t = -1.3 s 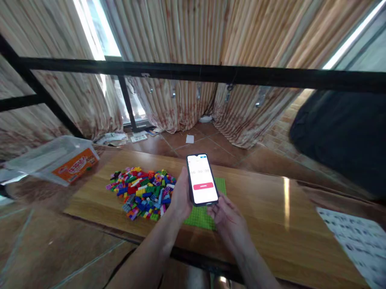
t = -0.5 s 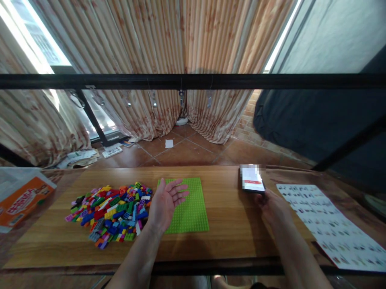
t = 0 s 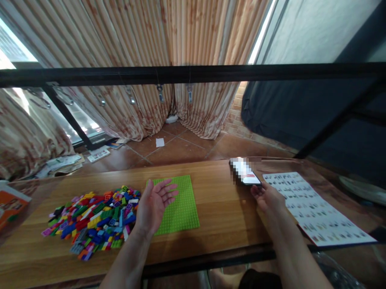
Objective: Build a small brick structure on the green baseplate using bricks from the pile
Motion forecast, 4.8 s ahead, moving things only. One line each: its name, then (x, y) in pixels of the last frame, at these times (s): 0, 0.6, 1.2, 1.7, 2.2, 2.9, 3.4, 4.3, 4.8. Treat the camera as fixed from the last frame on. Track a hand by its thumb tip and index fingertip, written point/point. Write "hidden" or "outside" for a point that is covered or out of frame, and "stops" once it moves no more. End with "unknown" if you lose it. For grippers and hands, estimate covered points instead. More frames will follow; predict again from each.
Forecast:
long dark green brick: hidden hidden hidden hidden hidden (113, 216) (110, 215) (134, 209) (169, 190)
left hand: (152, 180)/(171, 182) (151, 180)/(170, 181) (152, 180)/(171, 182) (172, 188)/(185, 192) (157, 192)/(163, 196) (47, 212)/(42, 210) (44, 214)/(43, 211) (94, 229)/(97, 224) (106, 215)/(105, 215)
right hand: (259, 183)/(261, 182) (263, 182)/(267, 185) (255, 179)/(255, 177) (182, 188)/(180, 189) (163, 195)/(164, 192) (115, 223)/(114, 212) (112, 219)/(110, 214) (136, 213)/(134, 207) (170, 194)/(169, 189)

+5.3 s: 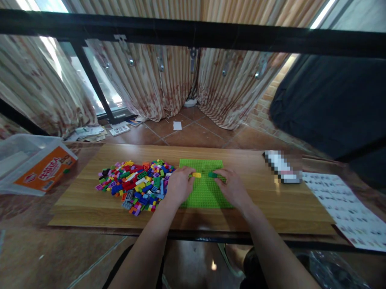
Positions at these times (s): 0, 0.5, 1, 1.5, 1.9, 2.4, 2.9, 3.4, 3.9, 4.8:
green baseplate: (205, 184) (212, 191) stops
yellow brick: (197, 175) (204, 186) (207, 184) (207, 181) stops
long dark green brick: (213, 175) (220, 187) (221, 184) (221, 182) (220, 181) (214, 181) stops
left hand: (193, 178)/(196, 174) (200, 188)/(203, 185) (204, 187)/(206, 184) (204, 183)/(205, 180) (203, 181)/(206, 179) (205, 178)/(206, 181) stops
right hand: (217, 179)/(212, 175) (226, 189)/(219, 187) (226, 188)/(221, 184) (224, 185)/(221, 182) (222, 183)/(219, 180) (218, 182)/(214, 179) stops

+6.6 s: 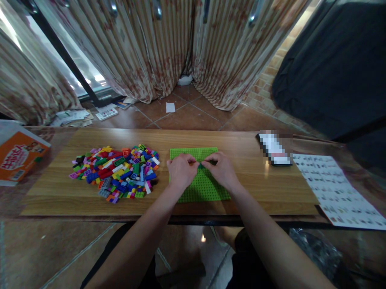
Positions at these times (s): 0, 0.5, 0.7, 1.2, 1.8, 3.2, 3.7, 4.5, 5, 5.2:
left hand: (197, 163)/(196, 164) (197, 163)/(197, 166) (197, 163)/(197, 166) (190, 168)/(193, 165) (191, 168)/(193, 166) (188, 161)/(191, 160) (190, 166)/(196, 164) (168, 148)/(173, 146) (136, 139)/(139, 137) (128, 138)/(129, 139)
right hand: (203, 162)/(204, 163) (203, 163)/(203, 165) (203, 163)/(203, 164) (207, 157)/(207, 165) (197, 161)/(197, 162) (210, 150)/(207, 156) (202, 167)/(200, 166) (200, 166)/(199, 164) (190, 161)/(189, 162) (166, 177)/(163, 177)

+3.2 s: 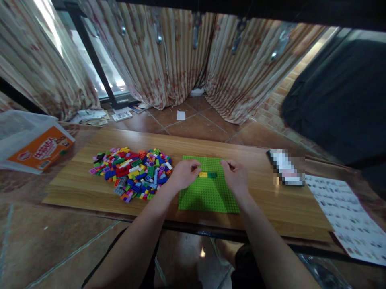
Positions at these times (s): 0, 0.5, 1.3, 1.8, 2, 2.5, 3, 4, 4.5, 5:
left hand: (199, 169)/(202, 168) (201, 174)/(206, 172) (183, 154)/(186, 153) (156, 143)/(158, 141) (149, 142)/(149, 142) (134, 144)/(133, 144) (135, 146)/(135, 145) (134, 146)/(133, 144) (113, 146)/(111, 144) (117, 146)/(115, 143)
right hand: (222, 161)/(218, 166) (212, 177)/(210, 175) (211, 175)/(209, 173) (202, 170)/(201, 170) (178, 182)/(175, 182) (159, 199)/(159, 193) (164, 192)/(161, 189) (160, 194)/(158, 190) (162, 192)/(158, 190) (150, 179)/(146, 169)

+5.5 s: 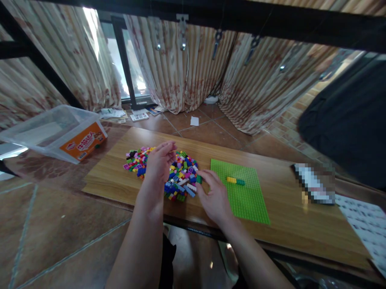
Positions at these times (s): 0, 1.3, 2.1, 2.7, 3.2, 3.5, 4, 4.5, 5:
small dark green brick: (199, 179) (227, 178) stops
left hand: (175, 144)/(174, 143) (224, 177)/(229, 175) (226, 184)/(229, 175) (224, 183)/(231, 172) (222, 183)/(231, 172) (223, 184)/(231, 173) (228, 196)/(233, 173) stops
right hand: (198, 183)/(194, 172) (233, 184)/(230, 172) (246, 179)/(245, 172) (252, 180)/(246, 174) (249, 182)/(242, 176) (245, 186)/(242, 177) (243, 198)/(240, 178) stops

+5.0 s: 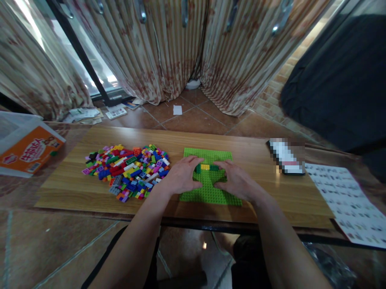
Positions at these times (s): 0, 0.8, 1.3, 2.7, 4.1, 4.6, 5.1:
left hand: (200, 184)/(203, 161) (192, 165)/(196, 156) (195, 166)/(198, 157) (194, 165)/(197, 161) (196, 169)/(198, 166) (196, 168)/(198, 167) (191, 165)/(194, 163)
right hand: (216, 185)/(212, 165) (204, 171)/(202, 163) (201, 171)/(198, 166) (200, 172)/(198, 169) (199, 171)/(197, 167) (199, 171)/(196, 166) (208, 172)/(207, 161)

